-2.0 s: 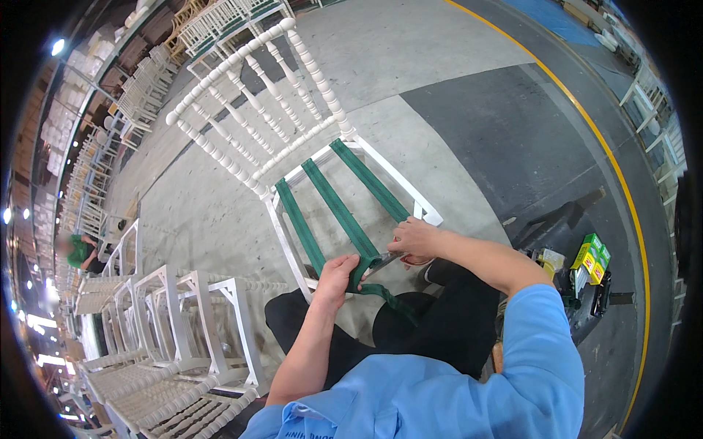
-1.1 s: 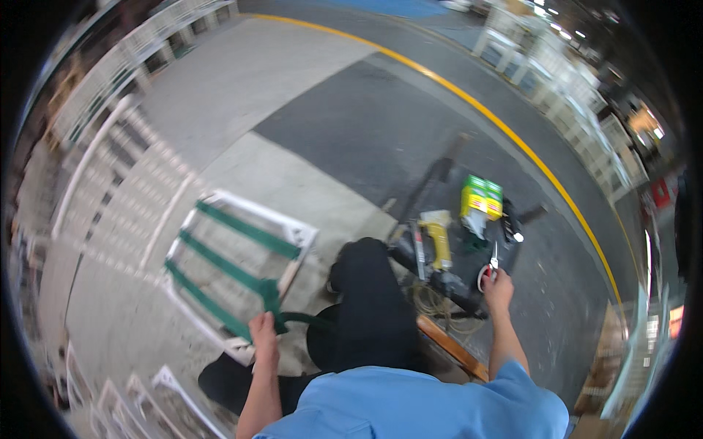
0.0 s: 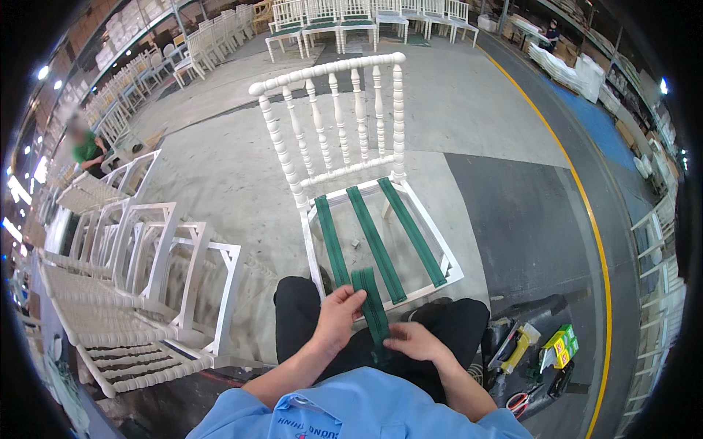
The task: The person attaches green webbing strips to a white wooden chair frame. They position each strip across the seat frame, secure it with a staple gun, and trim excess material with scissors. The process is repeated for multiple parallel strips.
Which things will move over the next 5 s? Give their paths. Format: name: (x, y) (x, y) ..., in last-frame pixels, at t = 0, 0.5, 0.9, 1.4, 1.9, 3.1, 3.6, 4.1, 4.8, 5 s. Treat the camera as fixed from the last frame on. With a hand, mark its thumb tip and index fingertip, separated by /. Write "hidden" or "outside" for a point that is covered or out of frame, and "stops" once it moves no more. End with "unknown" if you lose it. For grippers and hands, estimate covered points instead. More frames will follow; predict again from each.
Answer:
long green webbing strip: (373, 311) (369, 304) (373, 302) (370, 302) (376, 298) (362, 251) (364, 251) (369, 271) (361, 263) (367, 263)
yellow pneumatic staple gun: (517, 346) (517, 346) (517, 346) (517, 346) (517, 346) hidden hidden hidden (525, 352) (517, 279)
left hand: (361, 292)/(363, 292) (364, 298)/(363, 297) (369, 294)/(371, 291) (372, 294)/(367, 284) (361, 272)/(359, 272) (346, 221)/(341, 207) (350, 215)/(344, 198) stops
right hand: (383, 337)/(378, 330) (379, 295)/(378, 292) (384, 292)/(383, 283) (386, 287)/(383, 281) (399, 313)/(399, 299) (344, 199)/(347, 199) (348, 196)/(351, 193) (530, 304)/(527, 308) (524, 342)/(537, 330) (508, 277)/(515, 268)

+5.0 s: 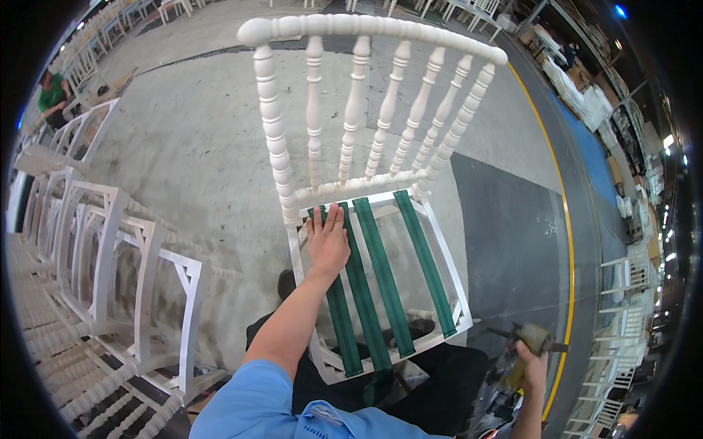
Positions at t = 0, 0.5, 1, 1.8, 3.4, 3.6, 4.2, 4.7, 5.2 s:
long green webbing strip: (364, 299) (363, 292) (363, 296) (364, 295) (366, 296) (358, 304) (350, 298) (356, 316) (349, 309)
yellow pneumatic staple gun: (524, 351) (368, 226) (354, 222) (354, 223) (426, 255) (529, 317) (511, 397) (507, 393) (507, 393)
left hand: (343, 230)/(338, 206) (344, 231)/(341, 207) (345, 234)/(343, 207) (341, 229)/(333, 222) (347, 230)/(337, 222) (334, 210)/(330, 207) (352, 270)/(366, 276) (364, 347)/(374, 349) (359, 329)/(368, 329)
right hand: (515, 346)/(521, 335) (364, 218)/(368, 220) (350, 211)/(356, 217) (346, 212)/(351, 218) (422, 239)/(425, 239) (524, 304)/(524, 303) (522, 380)/(516, 379) (512, 386)/(518, 383) (487, 378)/(486, 369)

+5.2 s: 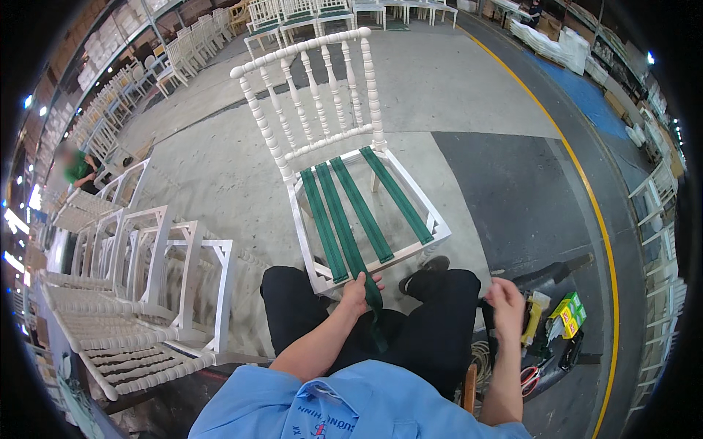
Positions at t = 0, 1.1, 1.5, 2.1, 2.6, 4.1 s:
long green webbing strip: (351, 252) (347, 229) (353, 228) (347, 234) (357, 246) (349, 255)
left hand: (363, 268)/(374, 270) (374, 274)/(369, 244) (376, 276)/(373, 246) (374, 278)/(371, 252) (363, 296)/(368, 300) (369, 275)/(370, 277)
right hand: (493, 287)/(491, 280) (365, 287)/(369, 289) (380, 278)/(362, 292) (375, 249)/(361, 247) unknown

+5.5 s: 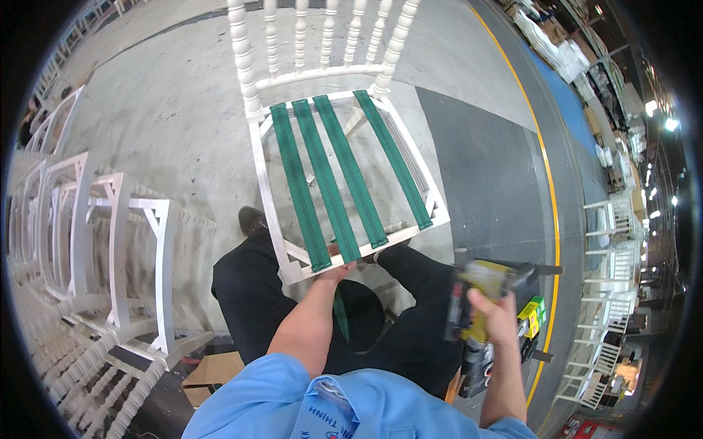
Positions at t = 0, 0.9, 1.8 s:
yellow pneumatic staple gun: (480, 299) (391, 274) (425, 286)
left hand: (333, 234)/(345, 241) (346, 233)/(353, 245) (364, 267)/(366, 271)
right hand: (471, 293)/(472, 283) (370, 272)/(379, 268) (408, 279)/(410, 278)

